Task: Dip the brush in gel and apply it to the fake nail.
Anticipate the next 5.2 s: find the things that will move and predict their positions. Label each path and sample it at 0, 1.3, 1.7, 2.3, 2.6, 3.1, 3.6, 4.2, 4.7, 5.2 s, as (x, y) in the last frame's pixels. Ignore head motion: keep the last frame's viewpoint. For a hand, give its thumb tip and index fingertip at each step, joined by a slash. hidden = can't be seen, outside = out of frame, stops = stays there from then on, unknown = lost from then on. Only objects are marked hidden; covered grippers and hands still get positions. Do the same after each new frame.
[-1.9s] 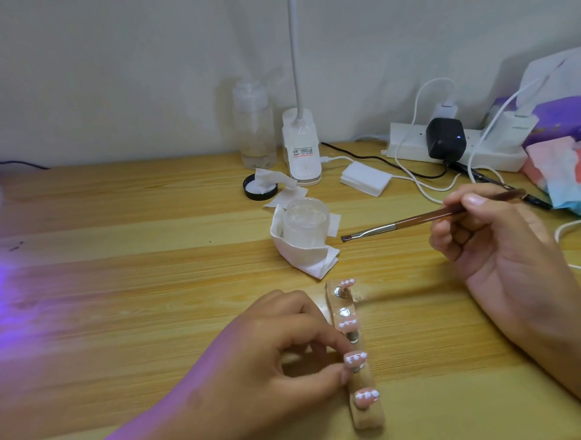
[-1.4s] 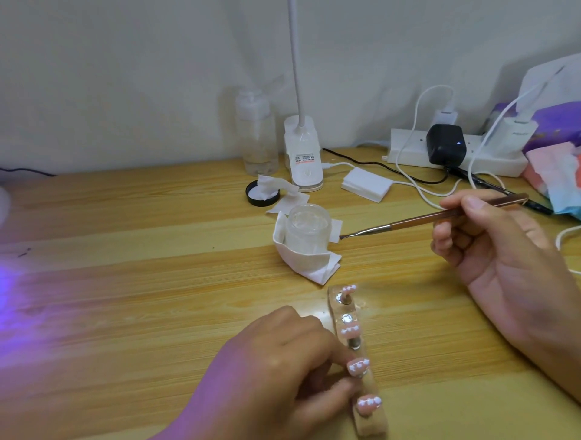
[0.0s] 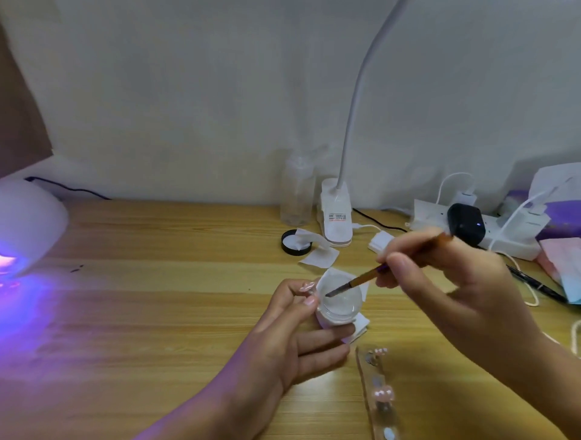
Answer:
brown-handled nail brush: (386, 267) (461, 300) (450, 311) (458, 306) (455, 310) (457, 315) (455, 310) (453, 312) (457, 307) (462, 298)
pink fake nail with white dots: (307, 287) (349, 316) (362, 333) (361, 329) (362, 332) (357, 330) (360, 335) (370, 341) (367, 343) (364, 327)
clear gel jar: (339, 303) (341, 290) stops
left hand: (321, 295)/(323, 303) (352, 345)/(350, 327) (361, 354)/(361, 343) (363, 345)/(367, 335) (363, 349)/(367, 339) (361, 351)/(359, 337) (361, 354)/(352, 347) (362, 353)/(359, 337) (360, 354)/(359, 344) (362, 347)/(362, 329)
right hand: (390, 258)/(377, 261) (483, 304)/(478, 302) (471, 308)/(467, 310) (475, 292)/(470, 300) (490, 305)/(455, 301) (476, 307)/(468, 313) (471, 309)/(456, 305) (466, 303)/(457, 303) (476, 301)/(464, 305) (479, 296)/(467, 292)

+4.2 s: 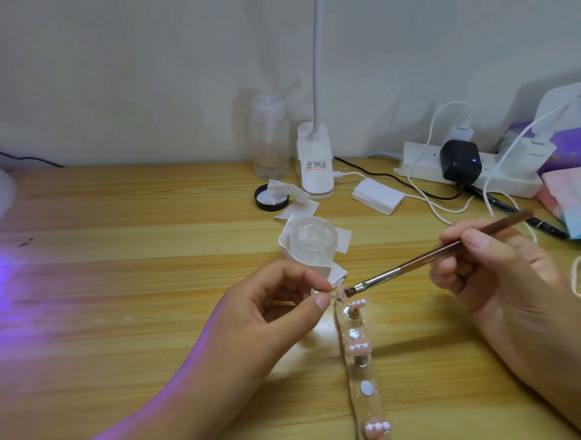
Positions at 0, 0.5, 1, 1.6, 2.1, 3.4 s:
brown-handled nail brush: (438, 253) (443, 248) (449, 237) (435, 252) (432, 253) (443, 250)
pink fake nail with white dots: (340, 292) (337, 295) (333, 277) (334, 288) (335, 290) (332, 283)
right hand: (453, 242)/(444, 242) (466, 239)/(451, 244) (470, 232)/(456, 229) (454, 240)/(446, 249) (458, 246)/(436, 245) (468, 247)/(456, 243)

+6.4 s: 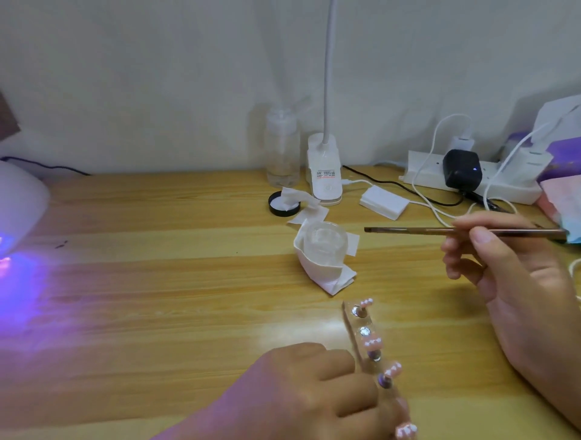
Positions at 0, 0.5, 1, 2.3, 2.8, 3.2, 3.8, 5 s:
brown-handled nail brush: (466, 232) (451, 248) (400, 207) (482, 202) (378, 187) (367, 198) (441, 244) (434, 247)
pink fake nail with white dots: hidden (265, 224) (290, 231) (279, 231) (278, 232) (286, 236) (336, 276) (344, 280)
clear gel jar: (324, 246) (324, 246) (325, 242) (336, 239) (326, 239) (318, 242) stops
right hand: (484, 224)/(460, 219) (469, 244)/(452, 240) (390, 207)/(377, 197) (505, 190)/(482, 188) (403, 179)/(386, 177) (401, 190)/(383, 189) (461, 241)/(455, 239) (458, 233)/(442, 239)

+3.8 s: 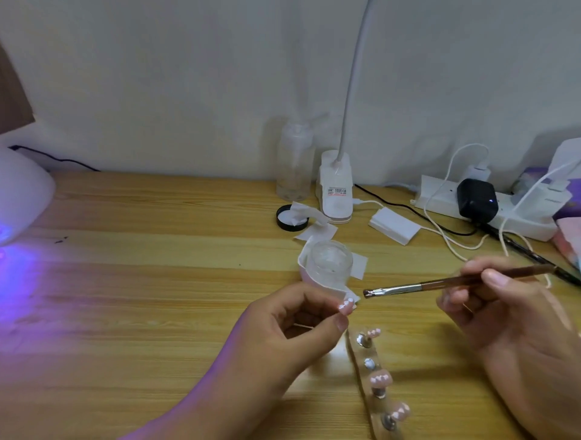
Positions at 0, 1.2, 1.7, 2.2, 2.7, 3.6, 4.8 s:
brown-handled nail brush: (459, 281) (453, 285) (445, 304) (451, 289) (456, 283) (450, 288) (445, 289)
pink fake nail with white dots: (347, 306) (356, 313) (351, 303) (352, 307) (348, 307) (356, 324) (358, 328)
left hand: (350, 324)/(355, 314) (352, 329)/(362, 323) (349, 325)/(356, 315) (355, 334)/(347, 324) (355, 333)/(355, 321) (348, 338)/(357, 334) (352, 340)/(353, 342)
right hand: (480, 280)/(475, 278) (480, 273)/(463, 277) (461, 270)/(457, 295) (470, 286)/(457, 289) (474, 280)/(458, 281) (469, 278)/(458, 286) (463, 277)/(450, 286)

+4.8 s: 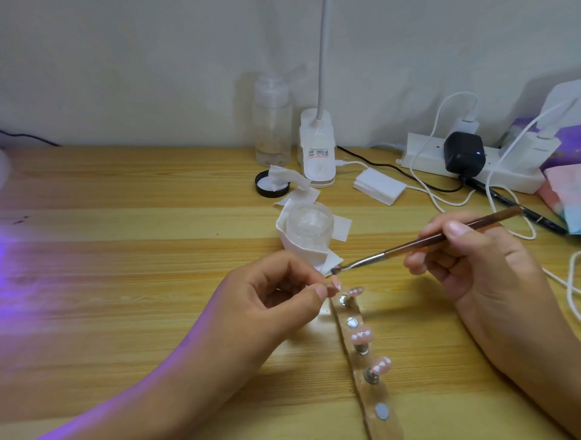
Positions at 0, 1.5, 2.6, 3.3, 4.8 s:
brown-handled nail brush: (428, 240) (431, 237) (438, 223) (442, 224) (337, 172)
pink fake nail with white dots: (335, 284) (327, 262) (297, 245) (388, 411) hidden
pink fake nail with white dots: (355, 292) (355, 292) (355, 292) (355, 292) (255, 209)
left hand: (329, 297)/(332, 300) (325, 283)/(333, 271) (320, 267)/(310, 260) (360, 385)/(350, 383) (279, 223)/(271, 216)
right hand: (447, 227)/(432, 236) (447, 230)/(433, 235) (455, 218)/(434, 220) (460, 218)/(440, 219) (321, 176)/(316, 183)

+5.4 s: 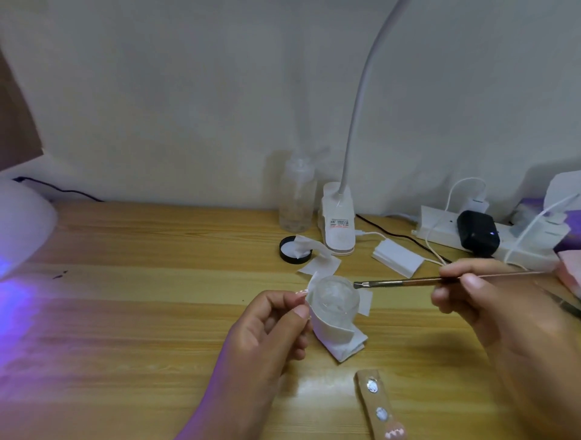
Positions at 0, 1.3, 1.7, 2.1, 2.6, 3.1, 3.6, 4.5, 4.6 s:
brown-handled nail brush: (454, 279) (435, 316) (432, 313) (431, 312) (439, 305) (428, 311) (442, 289) (440, 298) (448, 293)
pink fake nail with white dots: (301, 294) (371, 358) (370, 359) (371, 360) (371, 354) (363, 354) (360, 344) (383, 380) (383, 380)
left hand: (330, 311)/(314, 300) (374, 378)/(370, 367) (373, 380)/(368, 371) (374, 382)/(367, 368) (371, 382)/(365, 366) (367, 379)/(361, 362) (368, 370)/(365, 355) (382, 434)/(374, 392) outside/(393, 417)
right hand: (459, 277)/(437, 273) (460, 303)/(449, 298) (450, 303)/(445, 301) (451, 305)/(443, 301) (459, 297)/(456, 299) (438, 299)/(437, 300) (459, 281)/(446, 281) (457, 285)/(443, 288) (477, 277)/(459, 275)

